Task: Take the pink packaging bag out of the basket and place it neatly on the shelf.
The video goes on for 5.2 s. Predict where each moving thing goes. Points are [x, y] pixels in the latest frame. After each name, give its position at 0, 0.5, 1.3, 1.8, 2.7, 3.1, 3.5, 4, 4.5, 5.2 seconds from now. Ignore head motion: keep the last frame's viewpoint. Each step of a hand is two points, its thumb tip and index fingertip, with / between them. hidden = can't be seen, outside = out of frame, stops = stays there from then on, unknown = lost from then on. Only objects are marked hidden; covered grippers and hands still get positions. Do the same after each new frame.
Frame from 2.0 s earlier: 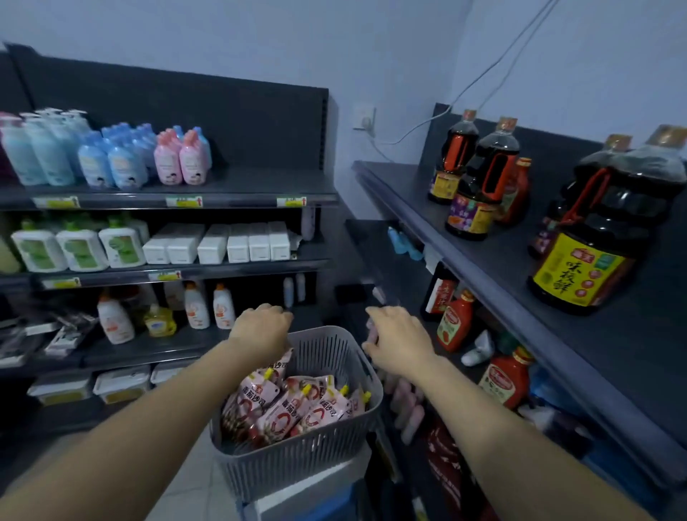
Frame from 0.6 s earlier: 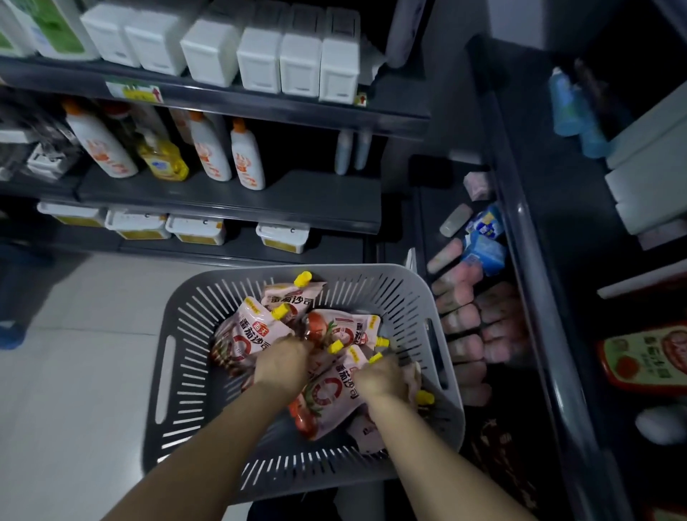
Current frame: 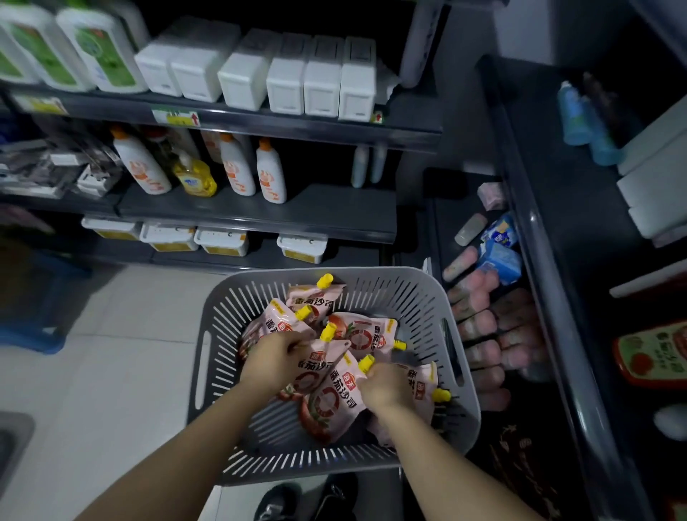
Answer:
pink ketchup pouch with yellow cap: [311, 367] [338, 359] hidden hidden hidden hidden hidden hidden hidden hidden
pink ketchup pouch with yellow cap: [336, 397] [409, 391] hidden hidden hidden hidden hidden hidden hidden hidden
left hand: [307, 346]/[312, 345] [331, 330]/[339, 333] unknown
right hand: [363, 378]/[366, 388] [444, 372]/[441, 373] unknown

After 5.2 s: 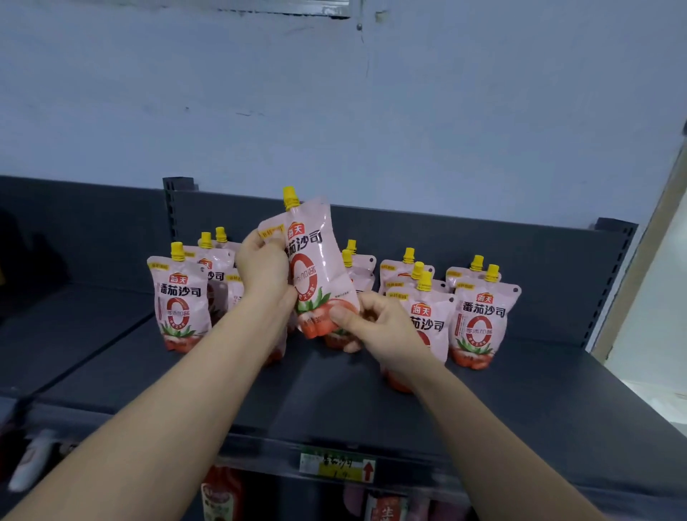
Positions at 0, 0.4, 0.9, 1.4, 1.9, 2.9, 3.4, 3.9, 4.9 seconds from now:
pink ketchup pouch with yellow cap: [311, 269] [296, 244] [318, 274] [334, 323] [334, 324] [328, 325] stops
left hand: [279, 238]/[290, 230] [261, 209]/[272, 205] [289, 229]/[302, 226] [318, 285]/[328, 284] [321, 289]/[331, 264] [103, 354]/[101, 296] outside unknown
right hand: [329, 314]/[345, 328] [322, 280]/[324, 287] [340, 309]/[359, 325] [366, 295]/[363, 287] [362, 292]/[368, 271] [174, 352]/[176, 304] outside outside outside

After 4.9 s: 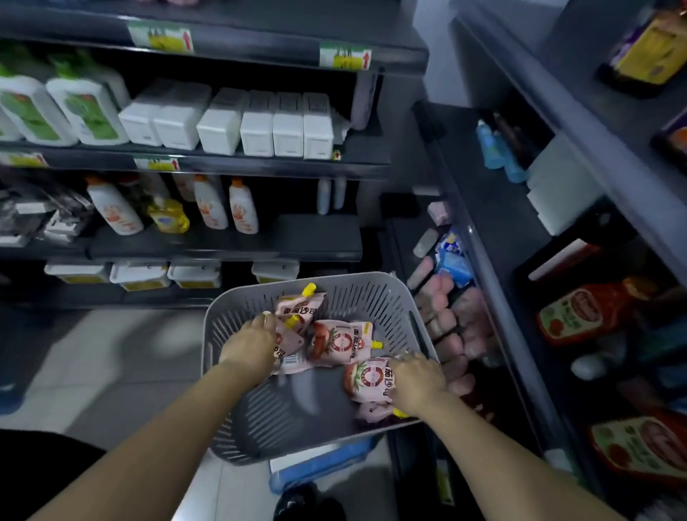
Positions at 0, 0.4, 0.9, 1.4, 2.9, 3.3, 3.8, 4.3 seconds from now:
pink ketchup pouch with yellow cap: [286, 342] [284, 351] [274, 380] [306, 359] hidden hidden hidden hidden
pink ketchup pouch with yellow cap: [370, 379] [366, 374] [354, 369] [358, 354] hidden hidden hidden hidden
left hand: [280, 360]/[269, 316] [269, 342]/[267, 324] [270, 352]/[274, 339] [297, 348]/[292, 347] unknown
right hand: [388, 387]/[390, 362] [391, 378]/[389, 354] [362, 368]/[360, 349] [380, 353]/[375, 342] unknown

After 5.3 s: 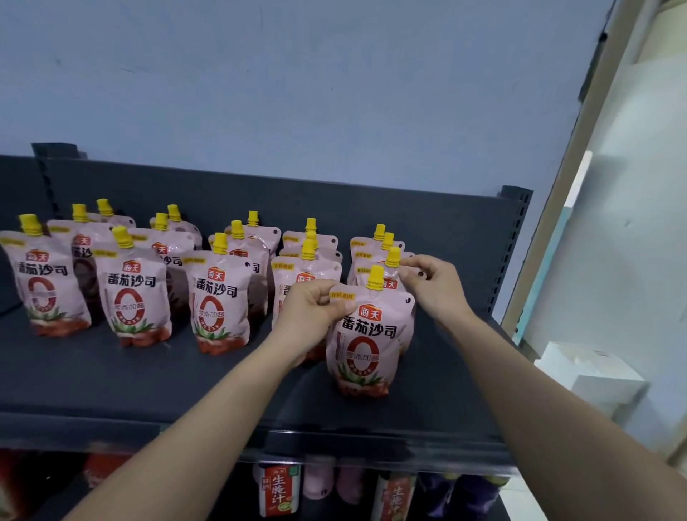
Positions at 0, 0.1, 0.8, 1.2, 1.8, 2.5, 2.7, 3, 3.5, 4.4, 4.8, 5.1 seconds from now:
pink ketchup pouch with yellow cap: [367, 338] [378, 338] [387, 336] [389, 336] [388, 338] [433, 357] [433, 357] [433, 357] [433, 357] [433, 357] [433, 357] [419, 356]
pink ketchup pouch with yellow cap: [395, 279] [398, 277] [398, 276] [400, 275] [401, 273] [448, 264] [482, 256] [491, 262] [482, 284] [475, 275] [476, 271] [463, 275]
left hand: [351, 304]/[361, 295] [361, 303]/[370, 295] [368, 320]/[374, 299] [373, 317]/[377, 297] [372, 321]/[374, 301] [385, 264]/[382, 240] [433, 293]/[426, 260] [477, 331]/[456, 254] [477, 323]/[456, 261] [425, 333]/[448, 263] [383, 311]/[361, 262] [358, 306]/[365, 304]
right hand: [401, 270]/[392, 264] [404, 272]/[394, 260] [411, 275]/[403, 268] [408, 278]/[402, 270] [402, 287]/[407, 274] [486, 227]/[482, 223] [529, 210]/[525, 212] [523, 236]/[525, 225] [495, 250]/[491, 242] [502, 237]/[502, 234] [516, 221]/[513, 222] [504, 234]/[498, 235]

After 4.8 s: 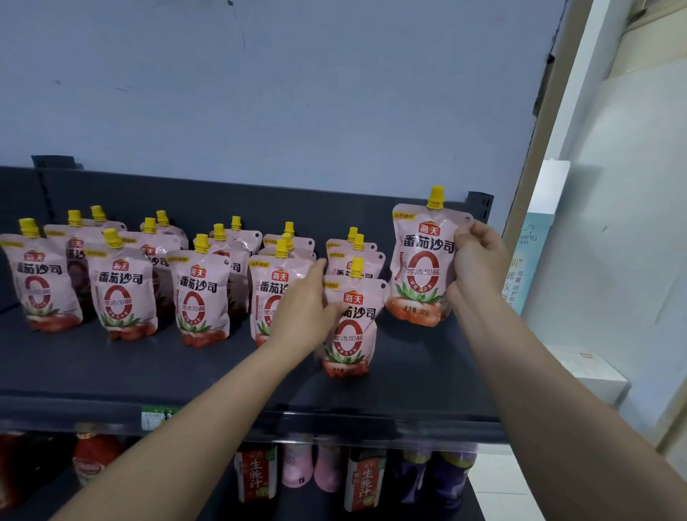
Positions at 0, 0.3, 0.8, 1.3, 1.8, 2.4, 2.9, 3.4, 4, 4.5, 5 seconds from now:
pink ketchup pouch with yellow cap: [350, 322] [339, 318] [331, 312] [338, 314] [342, 321] [351, 326] [355, 329] [356, 338] [356, 338] hidden hidden
pink ketchup pouch with yellow cap: [425, 264] [418, 269] [371, 270] [370, 274] [370, 274] [373, 273] [355, 273] [355, 273] [355, 273] hidden hidden
left hand: [347, 302]/[328, 259] [325, 298]/[330, 295] [326, 305]/[331, 297] [331, 304]/[335, 293] [332, 305]/[335, 295] [341, 303]/[345, 290] [340, 307]/[344, 287] [307, 317]/[301, 276] outside unknown
right hand: [462, 220]/[459, 221] [456, 232]/[450, 233] [387, 265]/[388, 256] [370, 279]/[371, 274] [373, 275]/[374, 273] [374, 275]/[375, 272] [389, 255]/[385, 255] [346, 255]/[352, 228] [48, 430]/[59, 364] outside outside

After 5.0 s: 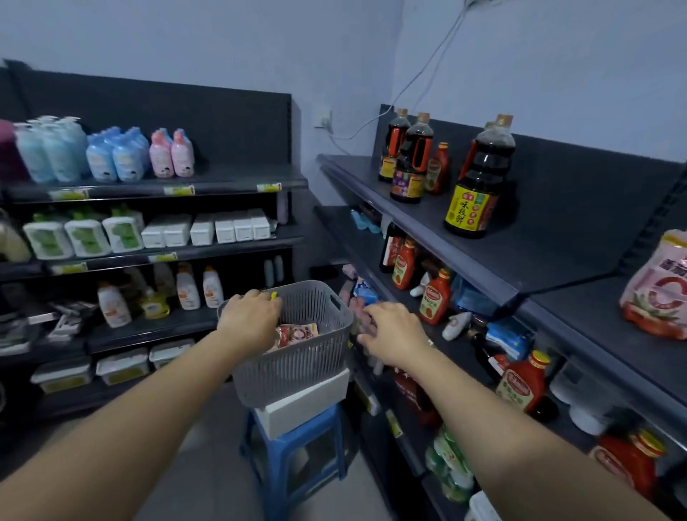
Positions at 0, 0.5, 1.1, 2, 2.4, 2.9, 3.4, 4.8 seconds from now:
pink ketchup pouch with yellow cap: [267, 317] [267, 317] [267, 317] [270, 321] [269, 316] [266, 304] [271, 265] [601, 274]
pink ketchup pouch with yellow cap: hidden hidden [323, 333] [311, 333] [309, 335] [293, 339] [307, 299] outside
left hand: [274, 320]/[279, 301] [264, 308]/[260, 293] [259, 314]/[258, 307] [261, 316]/[261, 320] [258, 317]/[261, 314] [253, 305]/[257, 302] [260, 262]/[265, 259] [587, 249]/[601, 252]
right hand: [356, 335]/[365, 315] [323, 302]/[323, 286] [315, 318]/[319, 317] [310, 324]/[299, 317] [300, 331]/[297, 330] [294, 338]/[301, 337] [319, 297]/[318, 292] outside

